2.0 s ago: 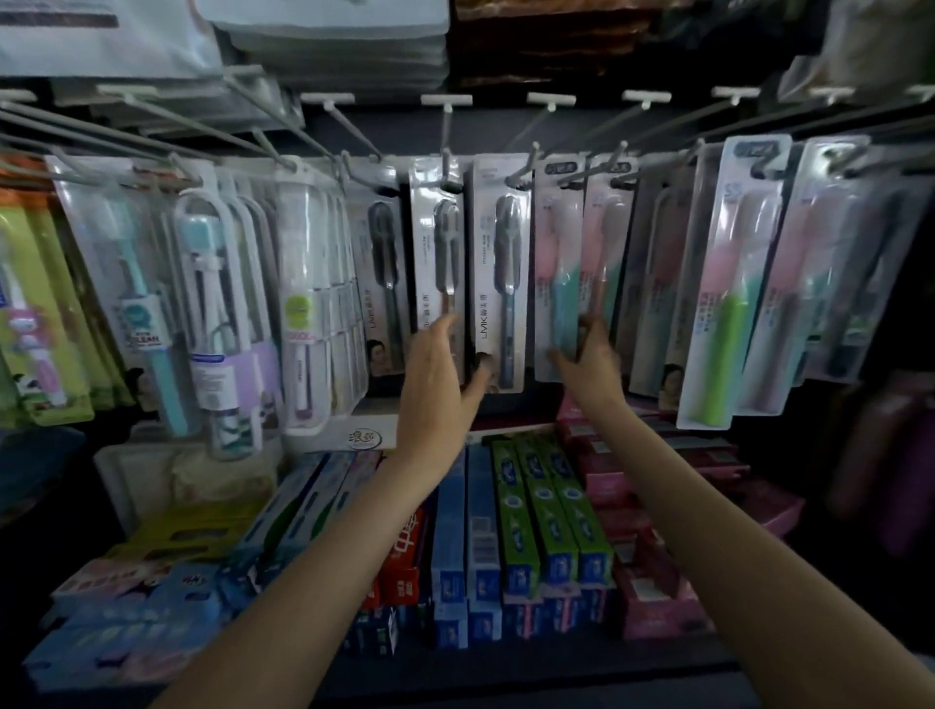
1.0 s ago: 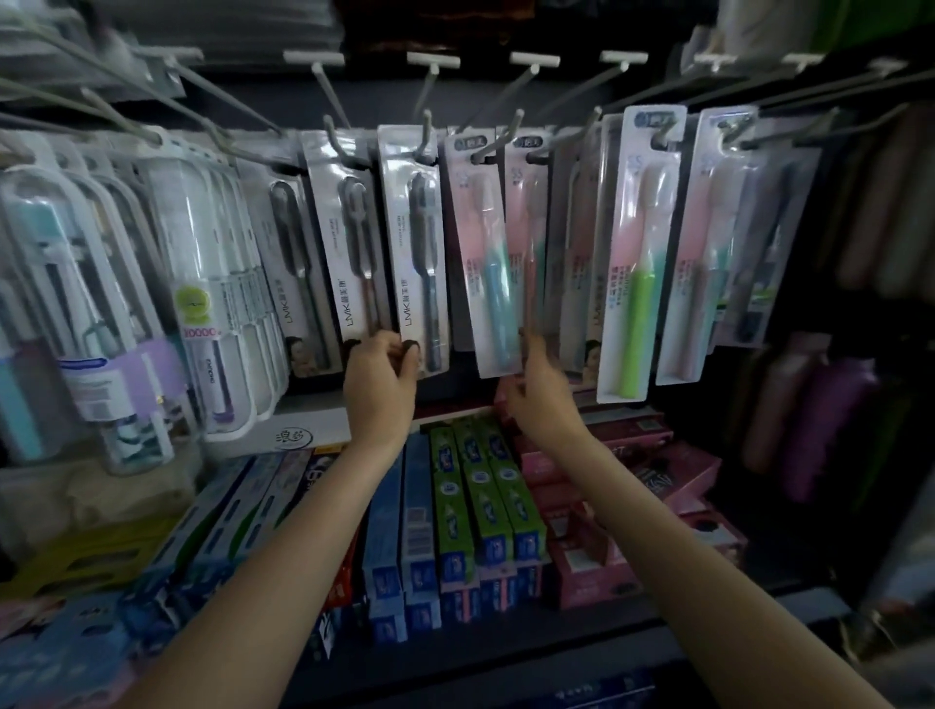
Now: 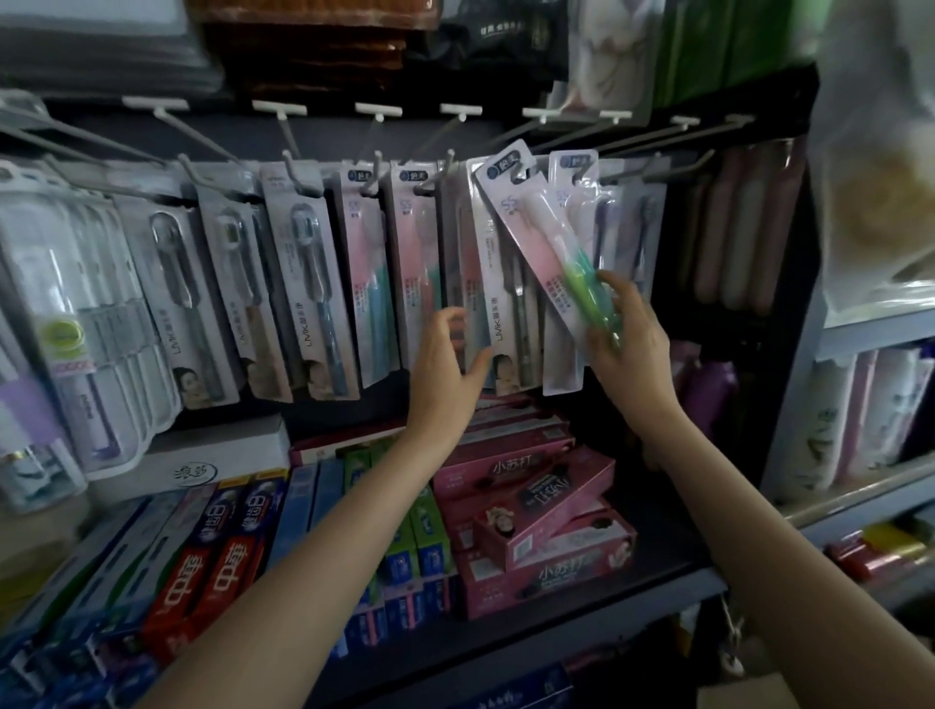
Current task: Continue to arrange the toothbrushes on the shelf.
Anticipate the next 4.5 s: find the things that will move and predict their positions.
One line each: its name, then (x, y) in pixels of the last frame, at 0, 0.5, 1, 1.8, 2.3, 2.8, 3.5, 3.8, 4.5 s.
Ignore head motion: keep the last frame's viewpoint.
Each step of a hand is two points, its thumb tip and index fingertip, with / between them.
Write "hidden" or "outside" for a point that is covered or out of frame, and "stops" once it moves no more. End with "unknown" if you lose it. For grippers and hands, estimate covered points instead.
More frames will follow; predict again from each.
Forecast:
green toothbrush in pink pack: (552, 251) (548, 255) (545, 257) (499, 262) stops
gray toothbrush in white pack: (505, 300) (513, 307) (456, 328) (232, 358) (171, 276) (212, 274) (166, 298) stops
pink toothbrush in pink pack: (577, 212) (577, 212) (577, 212) (577, 212) (577, 212) (577, 212) (577, 212) (574, 267) (586, 268)
left hand: (493, 342)/(467, 308) (498, 300)/(488, 292) (443, 332)/(437, 328) (217, 372)/(223, 375) (107, 382)/(77, 327) (69, 422)/(72, 364) (276, 369)/(288, 347) (430, 350)/(430, 327) (488, 325)/(475, 314)
right hand: (598, 332)/(595, 278) (587, 330)/(588, 278) (576, 335)/(580, 281) (320, 390)/(336, 332) (259, 329)/(236, 274) (282, 331)/(270, 276) (451, 346)/(443, 322) (547, 349)/(589, 320) (605, 346)/(613, 290)

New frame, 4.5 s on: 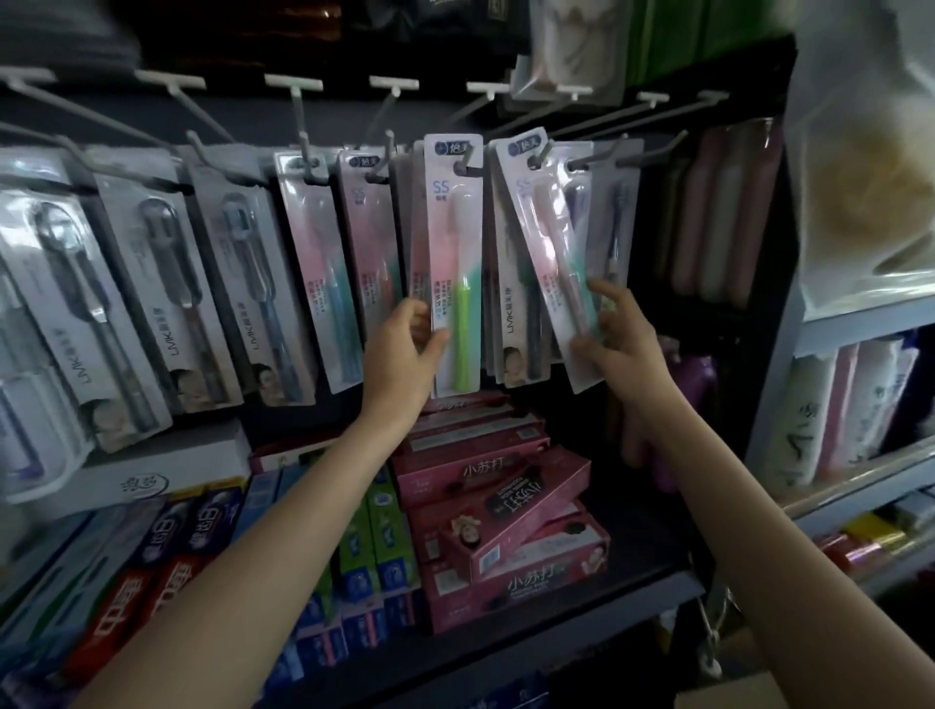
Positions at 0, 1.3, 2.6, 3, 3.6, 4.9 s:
pink toothbrush in pink pack: (552, 260) (573, 246) (585, 242) (580, 246) (538, 270) (505, 256)
blue-gray toothbrush in white pack: (519, 300) (519, 300) (544, 280) (531, 257) (450, 363) (123, 350)
left hand: (448, 323)/(435, 311) (502, 326)/(510, 300) (542, 254)/(522, 264) (527, 254)/(467, 161) (457, 366)/(426, 269) (12, 397)/outside
right hand: (575, 343)/(582, 284) (630, 323)/(628, 262) (628, 321)/(625, 259) (614, 325)/(619, 260) (534, 354)/(557, 303) (184, 378)/(172, 321)

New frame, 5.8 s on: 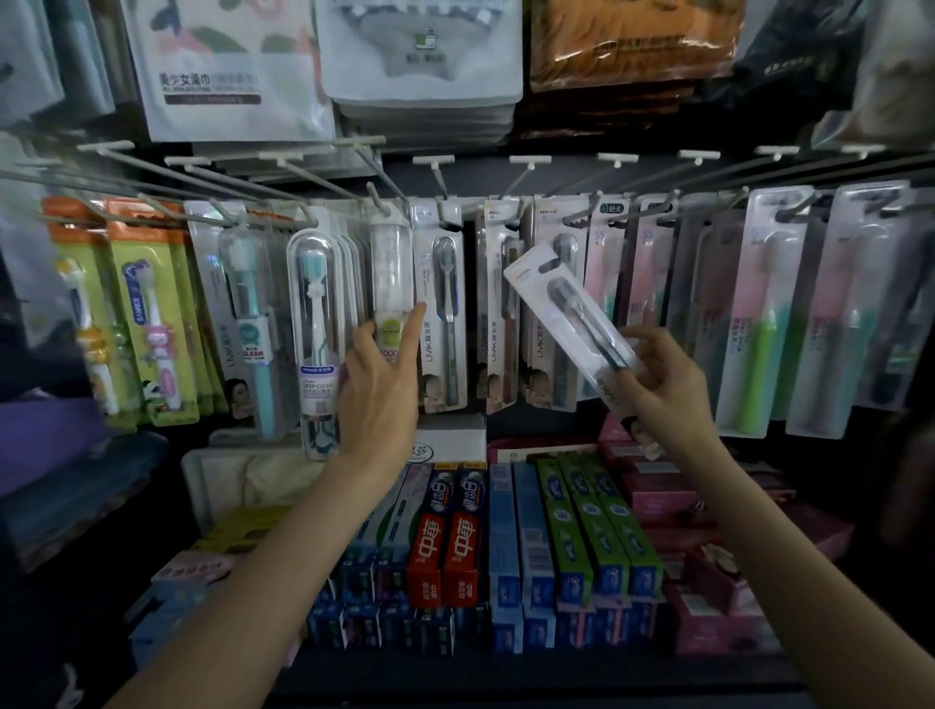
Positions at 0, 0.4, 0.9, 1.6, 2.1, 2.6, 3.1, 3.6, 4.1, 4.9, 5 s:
green toothbrush in pink pack: (764, 313) (764, 313) (764, 313) (777, 307) (805, 288) (839, 289) (851, 277) (770, 302) (798, 301) (825, 289) (827, 294)
blue-gray toothbrush in white pack: (581, 333) (566, 319) (580, 308) (572, 299) stops
teal toothbrush in pink pack: hidden hidden hidden (725, 336) (725, 336) (723, 312) (735, 308) (661, 328) (678, 314) (674, 299) (696, 299)
left hand: (396, 388)/(414, 300) (387, 406)/(413, 306) (406, 375)/(399, 311) (592, 392)/(601, 348) (652, 375)/(646, 338) (716, 337)/(705, 327) (725, 340)/(714, 336) (653, 364)/(658, 359) (661, 349)/(665, 346) (621, 341)/(602, 307) (648, 350)/(637, 310)
right hand: (611, 365)/(616, 337) (592, 350)/(595, 312) (606, 341)/(610, 309) (772, 375)/(809, 312) (856, 364)/(853, 296) (919, 363)/(900, 285) (884, 356)/(899, 284) (810, 373)/(811, 308) (824, 376)/(836, 312) (836, 371)/(857, 305) (840, 375)/(865, 309)

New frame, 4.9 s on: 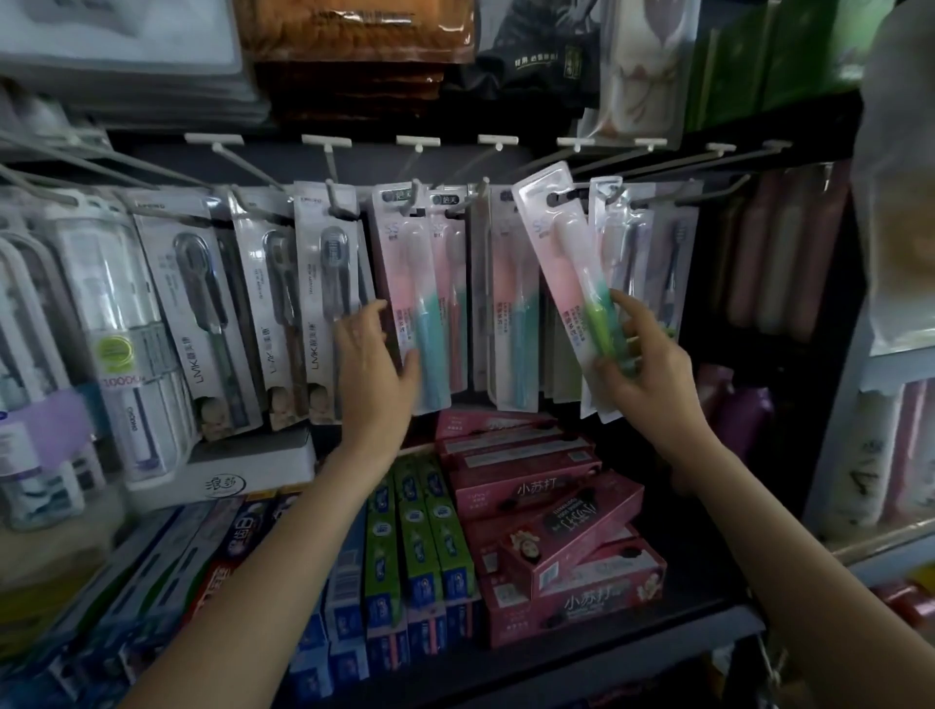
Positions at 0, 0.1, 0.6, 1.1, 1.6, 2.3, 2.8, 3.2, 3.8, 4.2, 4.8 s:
green toothbrush in pink pack: (579, 278) (581, 282) (593, 289) (573, 288) (567, 285) (618, 301) (600, 300) (560, 317) (544, 336) (488, 295) (443, 292)
teal toothbrush in pink pack: (513, 300) (513, 300) (520, 295) (452, 349) (420, 308) (403, 286) stops
green toothbrush in pink pack: hidden hidden (508, 298) (508, 298) (508, 298) (518, 295) (477, 327) (462, 334) (469, 316) (460, 318) (460, 318)
toothbrush in clear case with green label: hidden hidden hidden hidden hidden hidden (524, 315) (524, 315) (524, 315) (524, 315) (511, 299)
left hand: (408, 341)/(386, 306) (432, 349)/(415, 308) (535, 333)/(512, 326) (472, 400)/(445, 398) (445, 349)/(415, 333) (518, 318)/(502, 316) (469, 347)/(467, 349) (452, 359)/(445, 363) (463, 322)/(454, 316) (445, 316)/(447, 311) (441, 331)/(422, 294)
right hand: (596, 354)/(606, 291) (600, 358)/(612, 294) (621, 359)/(628, 296) (601, 359)/(606, 296) (597, 361)/(600, 296) (643, 367)/(650, 306) (623, 367)/(633, 306) (597, 383)/(593, 323) (593, 379)/(571, 322) (512, 334)/(520, 283) (492, 338)/(515, 323)

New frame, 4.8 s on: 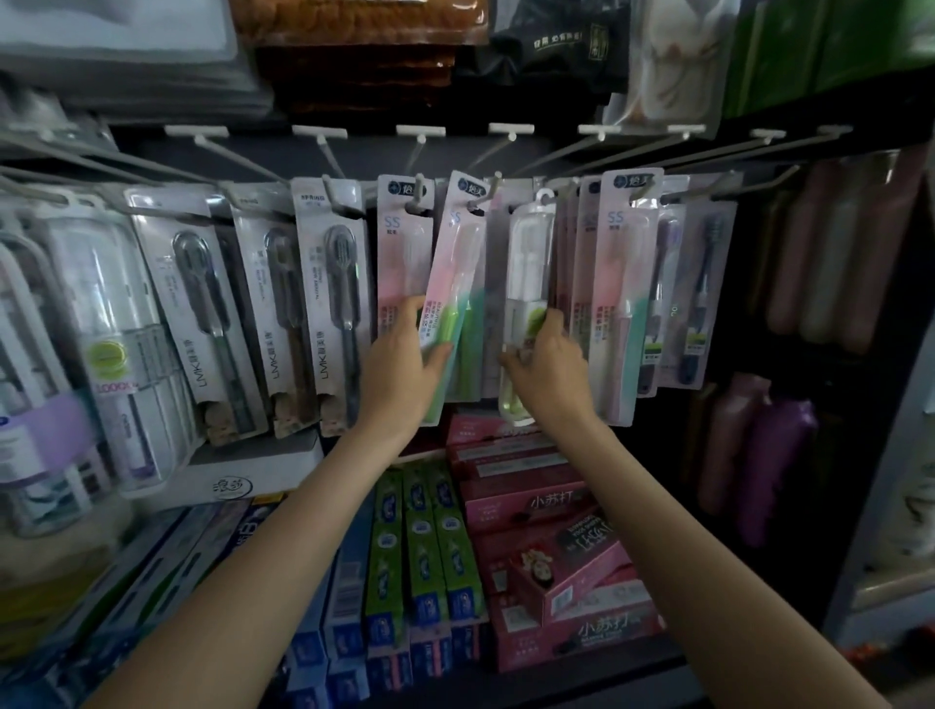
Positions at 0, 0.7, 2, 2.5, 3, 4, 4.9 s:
toothbrush in clear case with green label: (526, 304) (364, 372) (91, 355) stops
purple toothbrush in white pack: hidden (481, 291) (481, 291) (515, 288) (543, 311) (722, 346) (718, 270)
left hand: (451, 336)/(431, 296) (313, 326)/(281, 278) (245, 367)/(263, 332) (435, 388)/(454, 348) (433, 394)/(454, 356) (608, 346)/(590, 301) (563, 353)/(559, 332)
right hand: (506, 343)/(531, 327) (370, 440)/(398, 340) (415, 369)/(421, 325) (505, 327)/(532, 302) (533, 327)/(558, 294) (708, 375)/(734, 342) (653, 307)/(688, 270)

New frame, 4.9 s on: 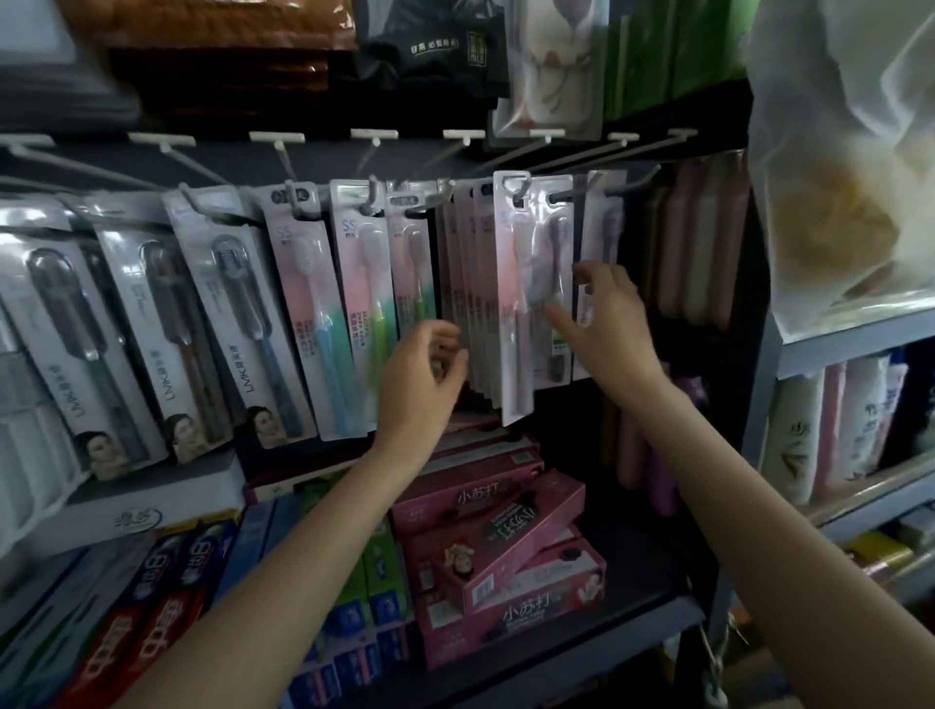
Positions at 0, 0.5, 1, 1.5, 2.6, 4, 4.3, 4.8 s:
pink toothbrush in pink pack: (514, 297) (536, 289) (551, 289) (544, 277) (539, 282) (548, 270) (553, 278) (567, 293)
green toothbrush in pink pack: (500, 293) (500, 293) (521, 304) (468, 312) (353, 285) (353, 285) (353, 285) hidden
green toothbrush in pink pack: hidden hidden (476, 282) (476, 282) (476, 282) (432, 309) (432, 301) (381, 301)
left hand: (465, 350)/(461, 330) (441, 378)/(434, 351) (522, 327)/(502, 314) (494, 333)/(485, 338) (472, 328)/(442, 278) (431, 312)/(428, 324) (430, 312)/(426, 306) (496, 301)/(464, 290)
right hand: (546, 300)/(577, 264) (515, 343)/(548, 303) (551, 353)/(579, 306) (551, 349)/(578, 296) (543, 347)/(572, 303) (534, 351)/(573, 308) (538, 354)/(580, 306) (550, 368)/(590, 320)

